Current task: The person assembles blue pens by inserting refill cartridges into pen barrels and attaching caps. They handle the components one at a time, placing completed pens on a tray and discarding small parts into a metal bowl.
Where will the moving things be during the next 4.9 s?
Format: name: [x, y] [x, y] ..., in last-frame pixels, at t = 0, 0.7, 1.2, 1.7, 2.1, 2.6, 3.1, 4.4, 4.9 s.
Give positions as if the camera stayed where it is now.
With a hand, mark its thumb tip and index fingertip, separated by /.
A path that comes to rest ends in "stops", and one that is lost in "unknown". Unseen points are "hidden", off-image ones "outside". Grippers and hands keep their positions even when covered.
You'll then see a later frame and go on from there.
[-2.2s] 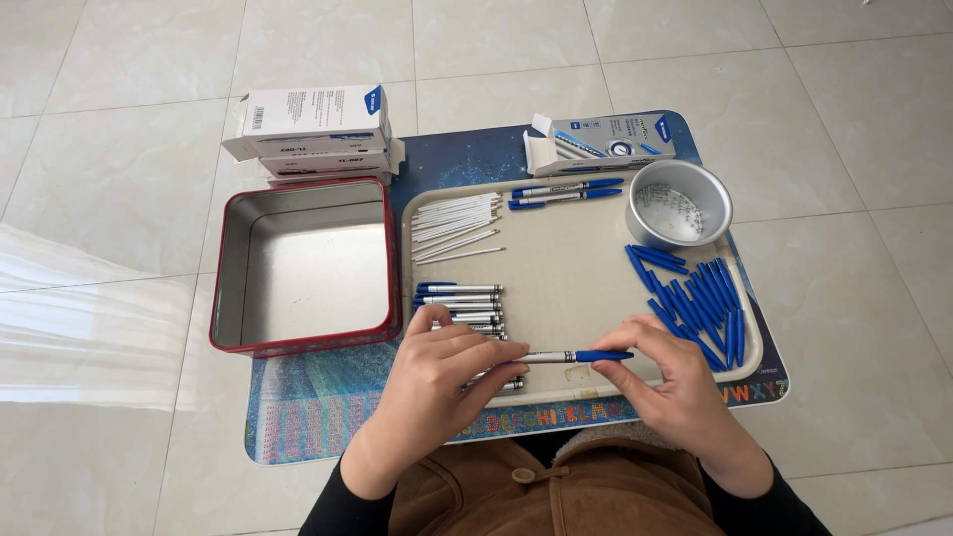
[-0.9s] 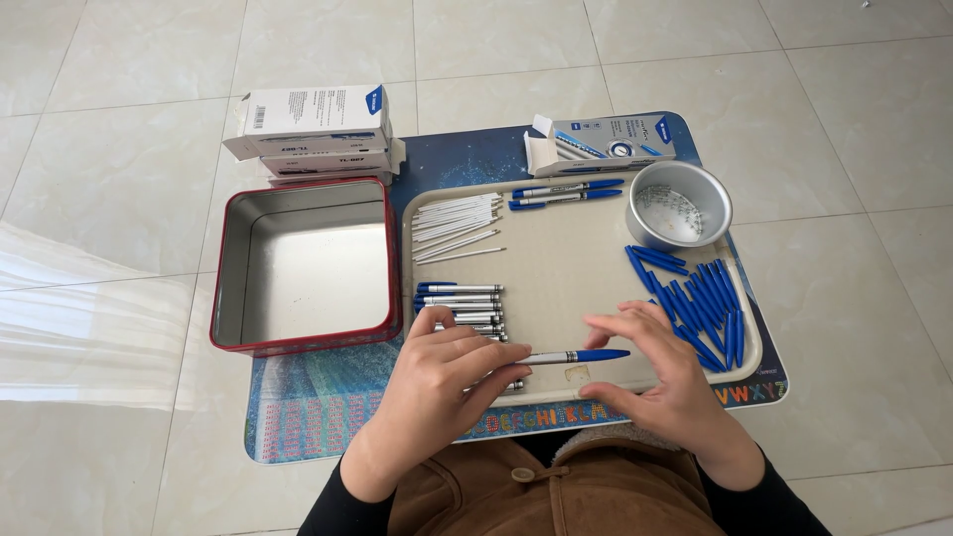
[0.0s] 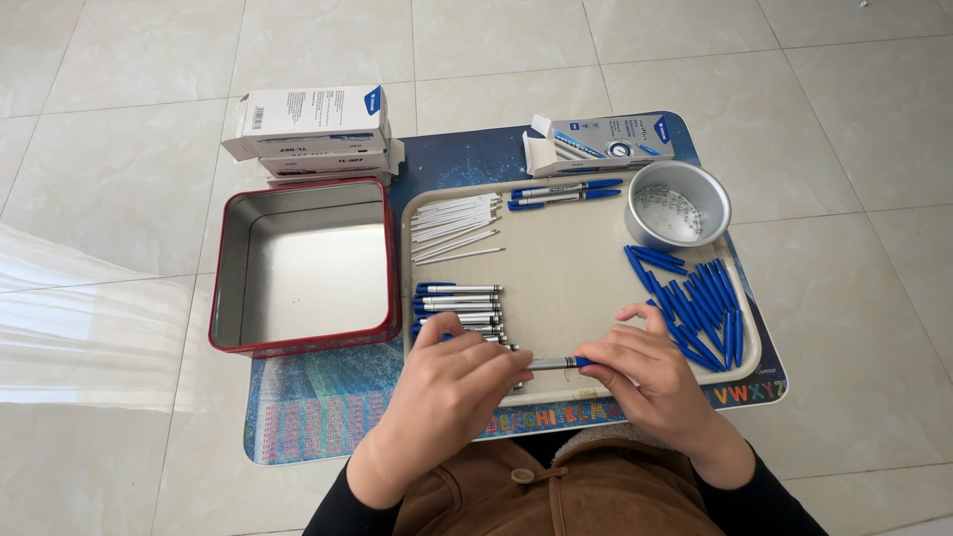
blue and white pen: [542, 363] [406, 367] [413, 382] [412, 380] [486, 395] [536, 234] [557, 206] [568, 204] [568, 204]
white ink refill: [459, 255] [459, 255] [459, 255] [459, 255] [459, 255] [459, 255] [459, 255] [491, 234] [511, 241]
left hand: [528, 367]/[525, 362] [308, 325]/[401, 367] [332, 342]/[413, 367] [326, 338]/[415, 362] [417, 435]/[474, 454] [296, 386]/[382, 251] [407, 336]/[462, 303] [470, 238]/[474, 236] [498, 242]/[490, 250]
right hand: [584, 366]/[575, 356] [579, 388]/[563, 365] [574, 386]/[561, 371] [573, 384]/[559, 372] [508, 394]/[511, 385] [562, 243]/[556, 239] [580, 214]/[592, 210] [694, 205]/[691, 199] [683, 218]/[683, 216]

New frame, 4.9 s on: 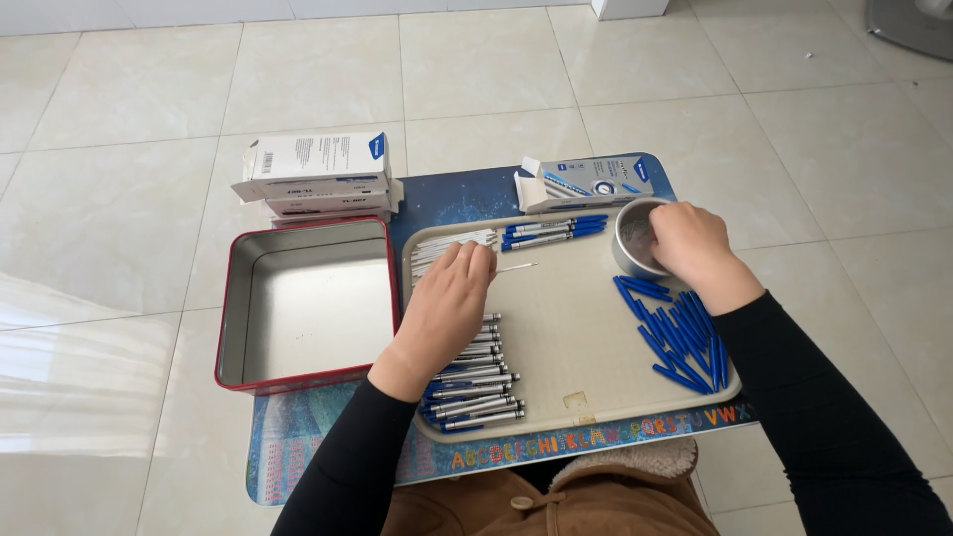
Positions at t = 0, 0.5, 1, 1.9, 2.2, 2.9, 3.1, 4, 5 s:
white ink refill: [503, 270] [511, 273] [592, 390] [586, 387] [574, 380] [575, 379] [573, 374] [575, 377] [548, 344]
blue pen grip cap: hidden hidden [702, 373] [682, 370] [677, 369] [681, 365] [653, 368] [631, 372] [585, 342]
blue pen grip cap: hidden hidden hidden hidden [646, 342] [641, 375] [641, 379] [641, 379] hidden
small metal spring: hidden [665, 238] [620, 335] [600, 362] [587, 353] [592, 360] [603, 365] [601, 372] hidden
left hand: [491, 271]/[483, 279] [496, 288]/[500, 279] [589, 405]/[602, 395] [582, 403]/[594, 395] [570, 395]/[580, 390] [567, 393]/[579, 389] [562, 379]/[566, 375] [563, 381]/[563, 377] [452, 311]/[465, 297]
right hand: [660, 245]/[660, 243] [670, 244]/[660, 227] [630, 329]/[613, 322] [637, 359]/[626, 351] [663, 376]/[672, 364] [676, 376]/[672, 368] [649, 378]/[647, 367] [628, 379]/[628, 371] [579, 352]/[574, 337]

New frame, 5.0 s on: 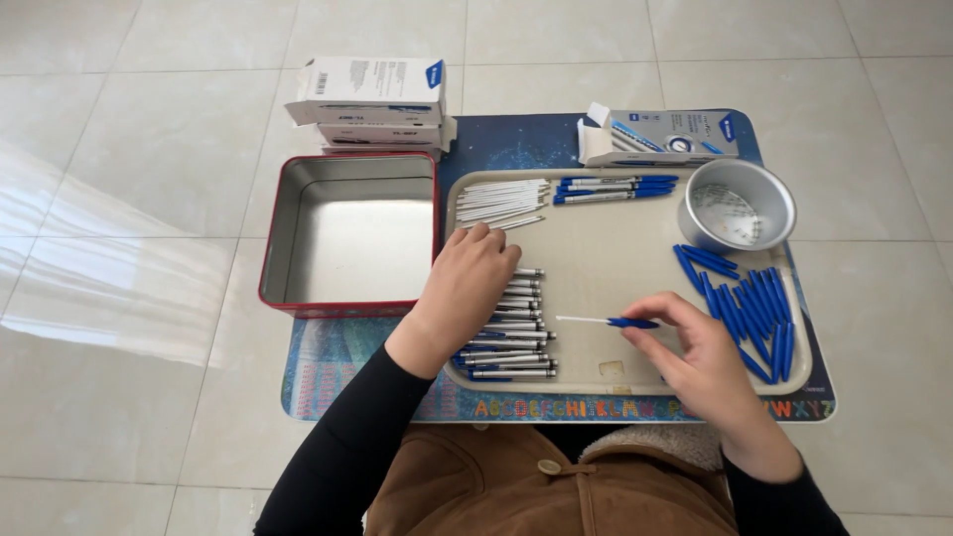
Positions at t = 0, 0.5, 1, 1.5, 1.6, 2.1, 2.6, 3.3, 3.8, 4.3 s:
white pen barrel with blue clip: [521, 272] [527, 278] [533, 263] [523, 285] [525, 285] [561, 308] [567, 325] stops
white ink refill: [593, 320] [590, 294] [591, 293] [587, 296] [587, 297] hidden hidden hidden hidden hidden
left hand: [494, 273]/[509, 260] [516, 258]/[512, 259] [501, 261]/[518, 254] [480, 294]/[515, 279] [483, 293]/[517, 279] [542, 314]/[552, 306] [555, 329]/[563, 323] stops
right hand: [627, 333]/[622, 316] [621, 312]/[621, 298] [622, 311]/[621, 298] [618, 310]/[614, 298] [617, 309]/[613, 298] [609, 321]/[603, 309] [613, 323]/[595, 317] [602, 332]/[599, 317] [596, 345]/[596, 318] [596, 340]/[594, 316]

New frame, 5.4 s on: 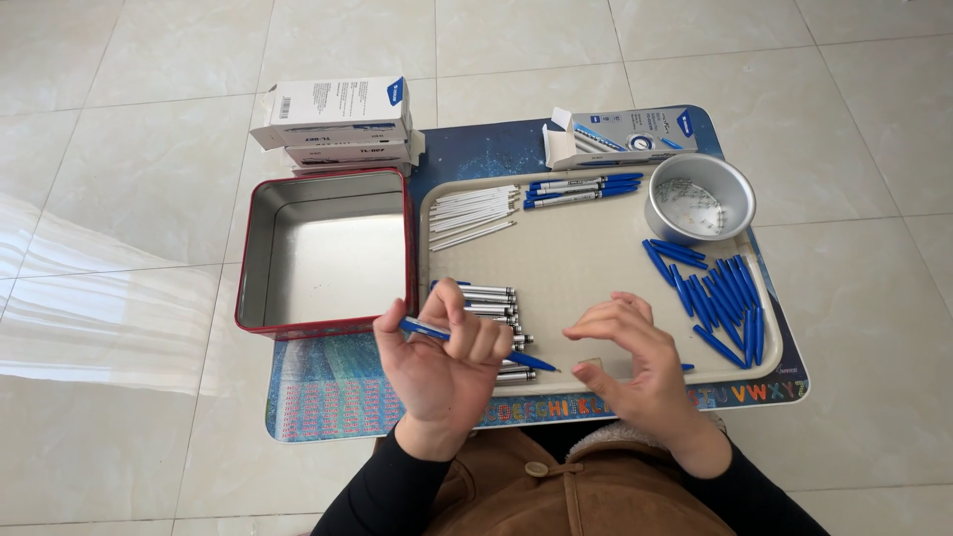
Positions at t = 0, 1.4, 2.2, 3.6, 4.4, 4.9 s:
white pen barrel with blue clip: [459, 338] [553, 212] [571, 214] stops
white ink refill: hidden hidden [483, 236] [570, 289] [629, 363] [628, 361]
blue pen grip cap: [533, 362] [607, 207] [629, 207] stops
small metal spring: hidden hidden hidden [700, 269] [672, 315] [654, 336]
left hand: [403, 302]/[453, 328] [377, 344]/[409, 247] [456, 258]/[457, 245] [532, 331]/[537, 322] [593, 412]/[599, 397] [592, 404]/[604, 396]
right hand: [571, 367]/[566, 342] [609, 210]/[602, 207] [706, 191]/[697, 191] [705, 266]/[688, 264] [677, 316]/[659, 315] [656, 347]/[633, 329]

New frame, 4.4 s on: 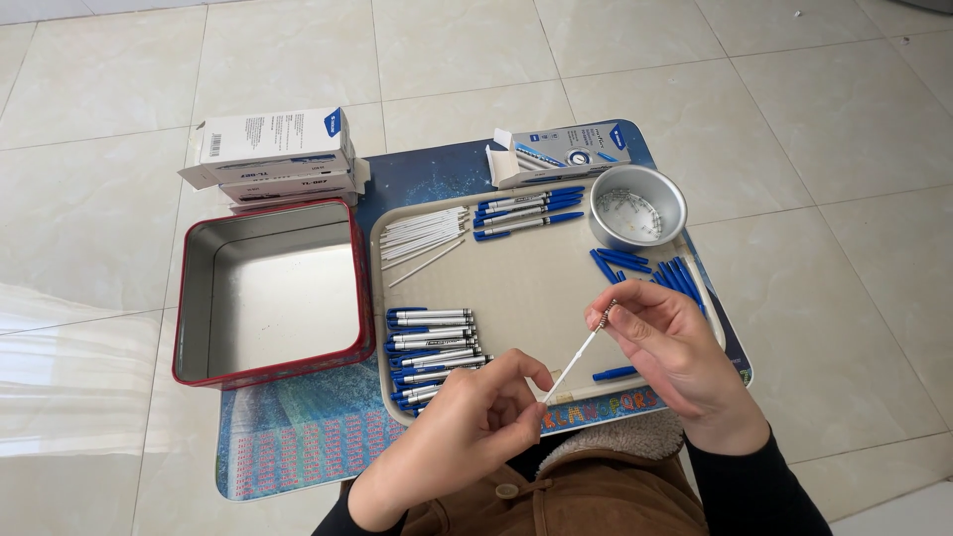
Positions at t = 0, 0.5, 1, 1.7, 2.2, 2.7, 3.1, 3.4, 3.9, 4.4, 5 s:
white pen barrel with blue clip: [430, 314] [430, 314] [430, 314] [430, 314] [430, 314] [447, 309] [453, 313] [456, 301] [440, 313] stops
white ink refill: [572, 362] [571, 360] [546, 361] [534, 374] [520, 370] [535, 304] [510, 321] stops
blue pen grip cap: [616, 372] [616, 372] [611, 362] [596, 351] [557, 359] [562, 317] [549, 323] stops
small metal spring: [608, 313] [592, 333] [568, 337] [563, 359] hidden hidden hidden hidden hidden hidden hidden
left hand: [543, 413]/[547, 398] [542, 406]/[552, 396] [520, 397]/[528, 397] [498, 391]/[504, 389] [527, 384]/[525, 342] [416, 314]/[430, 302] [429, 308]/[437, 297] [424, 311]/[439, 299] [402, 326]/[429, 308] [407, 332]/[436, 314] [388, 338]/[427, 318]
right hand: [612, 312]/[596, 313] [595, 344]/[575, 329] [619, 372]/[611, 358] [606, 358]/[599, 346] [563, 365]/[557, 354] [563, 332]/[558, 315] [550, 329]/[543, 316] stops

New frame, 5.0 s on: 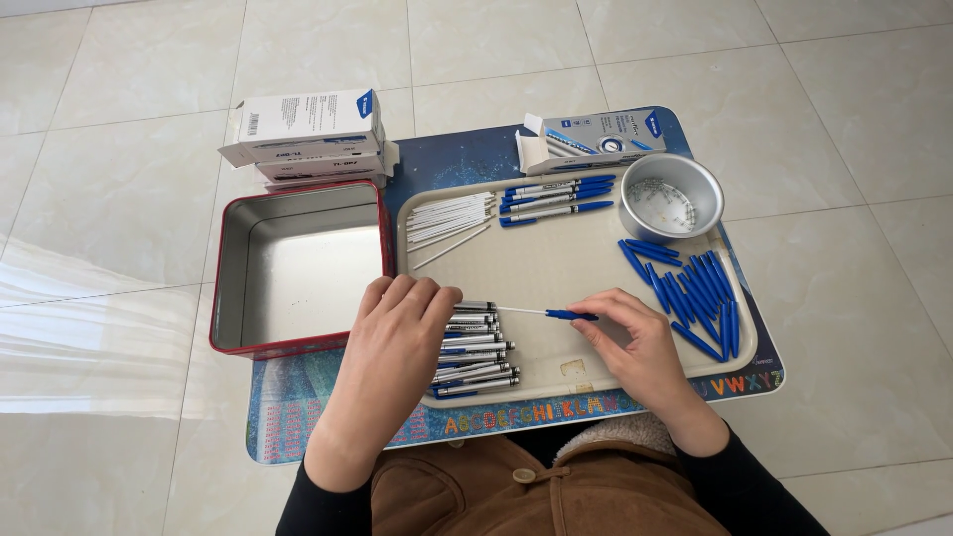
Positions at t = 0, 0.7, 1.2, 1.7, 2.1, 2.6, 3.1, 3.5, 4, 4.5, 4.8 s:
white pen barrel with blue clip: [468, 305] [520, 323] [516, 330] [518, 330] [516, 328] [520, 332] [525, 342] [432, 340] [407, 339] [403, 342] [392, 344]
blue pen grip cap: [572, 316] [576, 327] [581, 332] [580, 330] [580, 327] [582, 331] [591, 344] [508, 377] [488, 368] stops
left hand: [412, 322]/[452, 304] [502, 327]/[509, 326] [517, 332]/[524, 325] [518, 333]/[525, 323] [516, 333]/[525, 323] [518, 335]/[527, 327] [531, 355]/[520, 318] [367, 303]/[446, 348] [340, 311]/[428, 342] [333, 314]/[430, 357] [315, 318]/[427, 361]
right hand: [572, 326]/[565, 310] [574, 335]/[564, 320] [581, 340]/[568, 323] [583, 329]/[574, 344] [576, 339]/[565, 319] [578, 331]/[559, 328] [588, 344]/[570, 356] [552, 380]/[541, 355] [557, 367]/[544, 352] stops

